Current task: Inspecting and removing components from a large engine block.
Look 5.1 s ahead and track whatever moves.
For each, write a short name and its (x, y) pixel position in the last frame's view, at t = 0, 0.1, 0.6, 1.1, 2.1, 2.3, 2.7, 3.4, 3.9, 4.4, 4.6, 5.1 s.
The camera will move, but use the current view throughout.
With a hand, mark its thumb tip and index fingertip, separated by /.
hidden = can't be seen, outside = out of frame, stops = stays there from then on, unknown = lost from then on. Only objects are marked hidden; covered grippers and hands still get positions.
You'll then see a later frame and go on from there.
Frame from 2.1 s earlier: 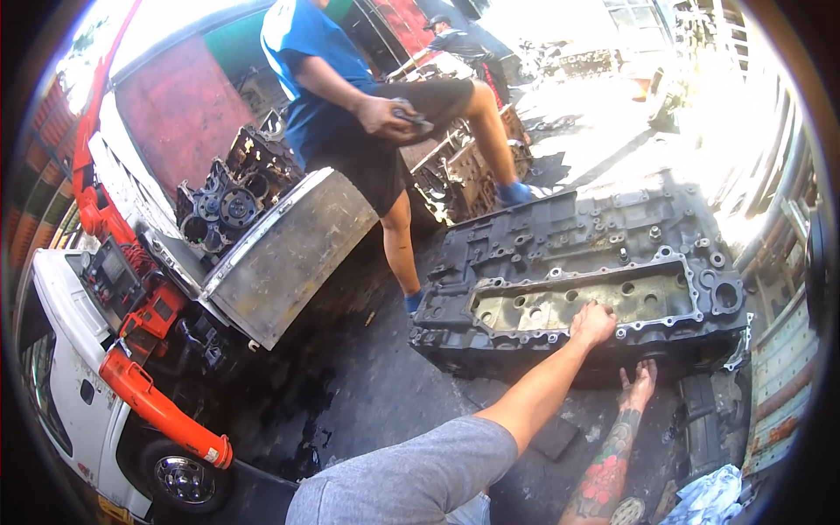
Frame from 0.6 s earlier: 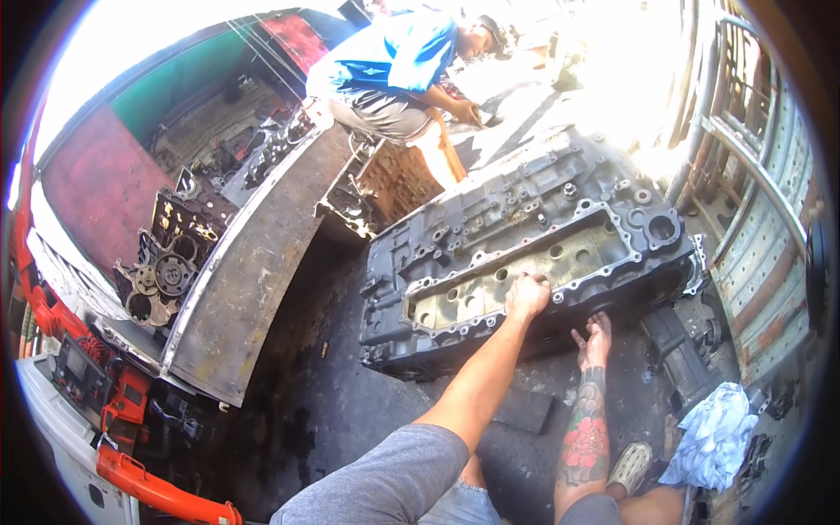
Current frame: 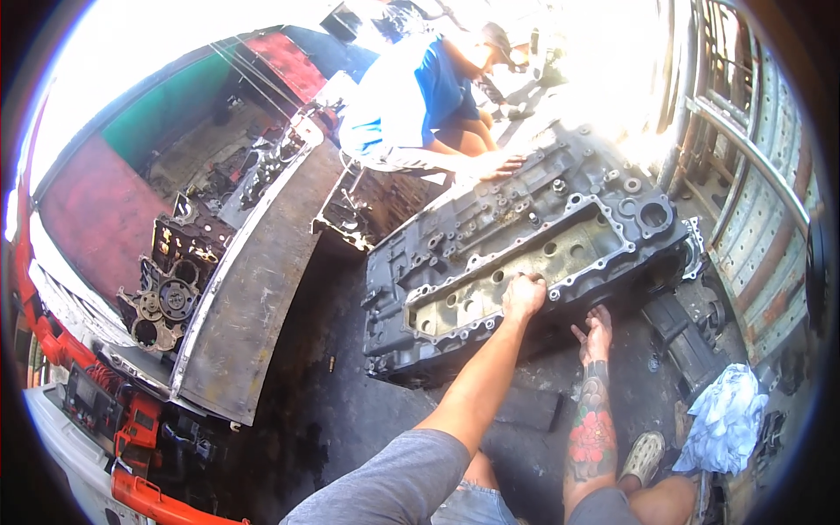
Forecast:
left hand: (538, 284)/(539, 280) (538, 284)/(538, 280) (536, 282)/(537, 280) (537, 283)/(537, 280) (535, 281)/(536, 278) (534, 282)/(534, 279) (530, 276)/(522, 278) (539, 276)/(534, 272) (534, 279)/(532, 275) (522, 282)/(523, 277) stops
right hand: (590, 320)/(596, 305) (590, 321)/(596, 305) (589, 320)/(594, 305) (589, 319)/(594, 305) (584, 321)/(593, 304) (583, 322)/(591, 304) (582, 318)/(590, 302) (740, 373)/(746, 350) (719, 422)/(735, 402) (714, 427)/(730, 408) (715, 427)/(729, 408) (706, 396)/(704, 391)

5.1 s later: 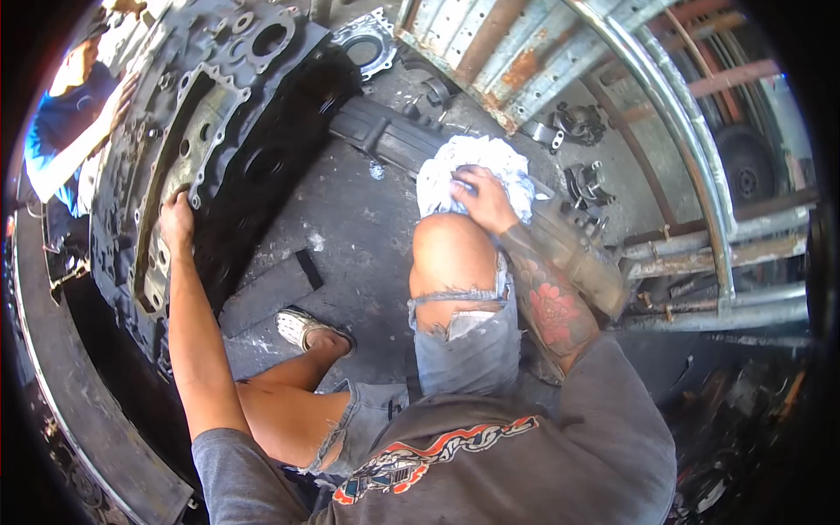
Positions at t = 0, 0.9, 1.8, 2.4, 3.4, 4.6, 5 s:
right hand: (458, 186)/(454, 178) (279, 159)/(281, 168) (281, 143)/(285, 147) (277, 141)/(280, 146) (277, 138)/(280, 145) stops

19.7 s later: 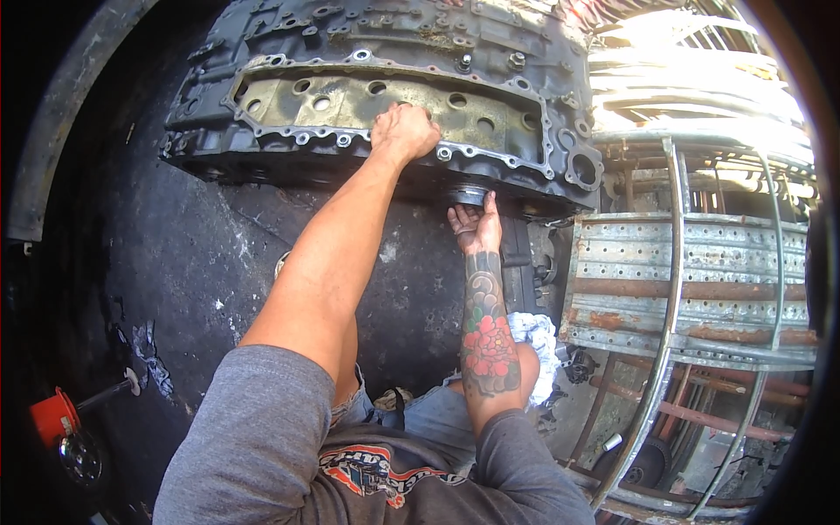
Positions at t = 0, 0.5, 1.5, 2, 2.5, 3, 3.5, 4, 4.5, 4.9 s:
metal piston with connecting rod: (467, 196) (464, 216) (465, 219) (465, 221) (464, 221) (464, 221) (459, 236) (456, 249) (446, 267) (405, 344)
left hand: (429, 128)/(424, 123) (428, 126)/(422, 121) (431, 129)/(424, 121) (431, 129)/(425, 120) (433, 128)/(423, 124) (431, 129)/(423, 122) (431, 126)/(424, 119) (443, 218)/(441, 211) (469, 218)/(456, 229) (422, 328)/(416, 334)
right hand: (493, 192)/(473, 194) (498, 234)/(476, 230) (491, 240)/(475, 235) (492, 241)/(474, 239) (491, 241)/(475, 238) (491, 241)/(477, 235) (479, 260)/(467, 262) (469, 278)/(457, 270) (459, 301)/(456, 299) (409, 405)/(409, 399)

